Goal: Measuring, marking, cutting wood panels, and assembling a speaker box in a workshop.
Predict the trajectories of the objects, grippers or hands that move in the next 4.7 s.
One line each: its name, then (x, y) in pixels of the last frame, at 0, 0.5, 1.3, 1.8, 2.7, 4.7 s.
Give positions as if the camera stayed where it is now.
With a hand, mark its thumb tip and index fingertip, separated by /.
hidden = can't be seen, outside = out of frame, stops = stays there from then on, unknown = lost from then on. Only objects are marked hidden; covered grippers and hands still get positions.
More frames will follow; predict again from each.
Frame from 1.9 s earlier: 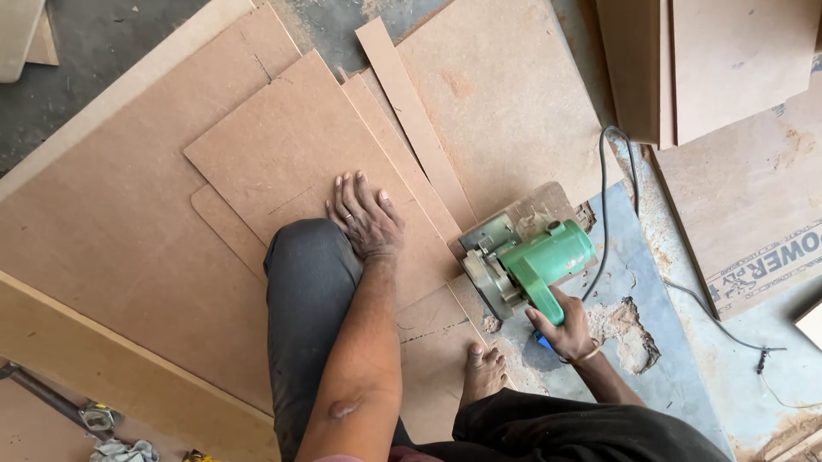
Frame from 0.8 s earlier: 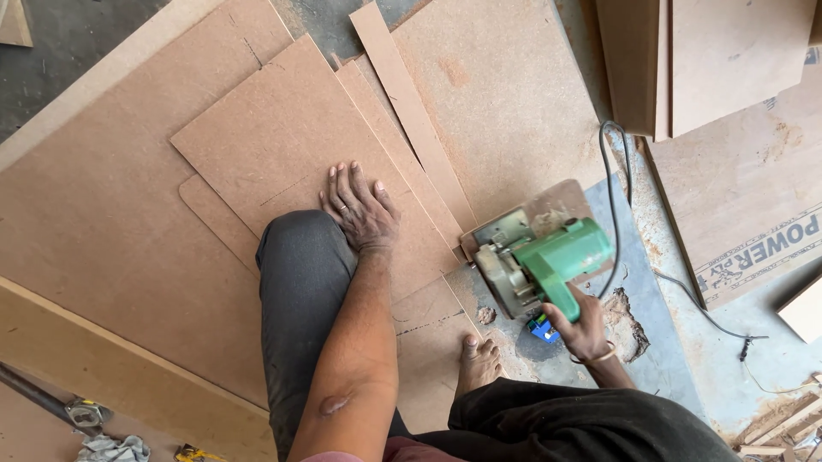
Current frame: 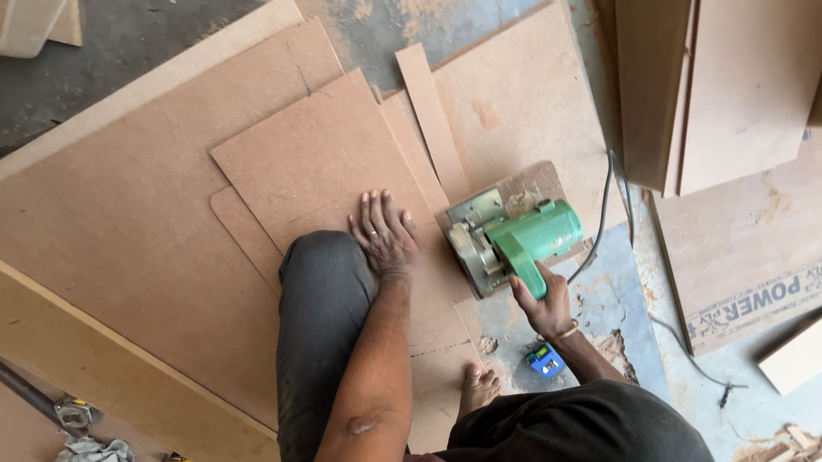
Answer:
green circular saw: (514, 237) (484, 126) (542, 93) (560, 181) (430, 220) (430, 220)
square MDF panel with rounded corners: (244, 228) (244, 228) (244, 228) (244, 228) (244, 228) outside
rectangular MDF panel: (340, 209) (350, 198) (362, 190) (349, 188) (340, 185) (269, 181)
left hand: (406, 211)/(384, 191) (412, 206)/(390, 183) (418, 201)/(391, 178) (434, 205)/(389, 177) (436, 205)/(388, 174) outside
right hand: (512, 279)/(520, 281) (468, 150)/(474, 160) (615, 89)/(581, 97) (583, 226)/(568, 222) (495, 258)/(479, 265) outside

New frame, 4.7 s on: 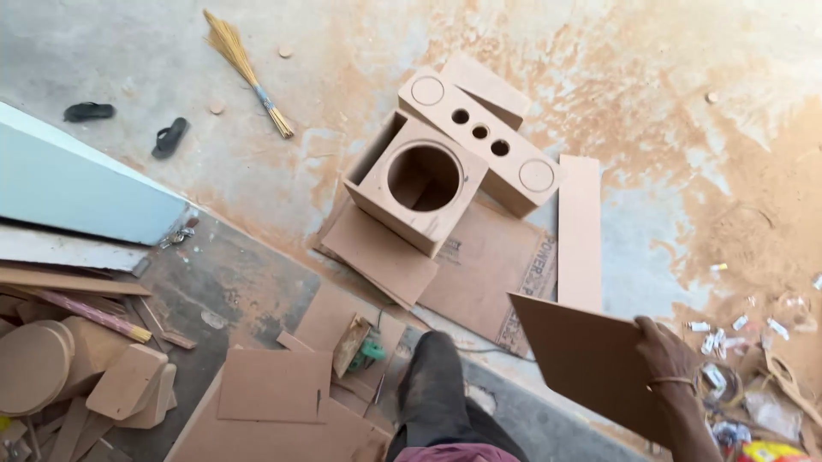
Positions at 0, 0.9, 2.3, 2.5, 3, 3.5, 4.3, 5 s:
square MDF panel with rounded corners: (597, 366) (419, 181) (410, 159) (407, 153) (404, 153) (403, 158) (413, 163) (413, 159)
left hand: (396, 422)/(394, 425) (452, 351)/(446, 361) (434, 210)/(416, 223) (432, 211)/(416, 220) (429, 215)/(415, 220) (411, 206)/(393, 210) (354, 164)/(350, 162) (355, 165)/(347, 162)
right hand: (641, 335)/(637, 320) (440, 129)/(440, 113) (476, 161)/(460, 148) (477, 158)/(461, 146) (478, 160)/(463, 147) (474, 163)/(460, 147) (403, 111)/(395, 105) (403, 110)/(394, 105)

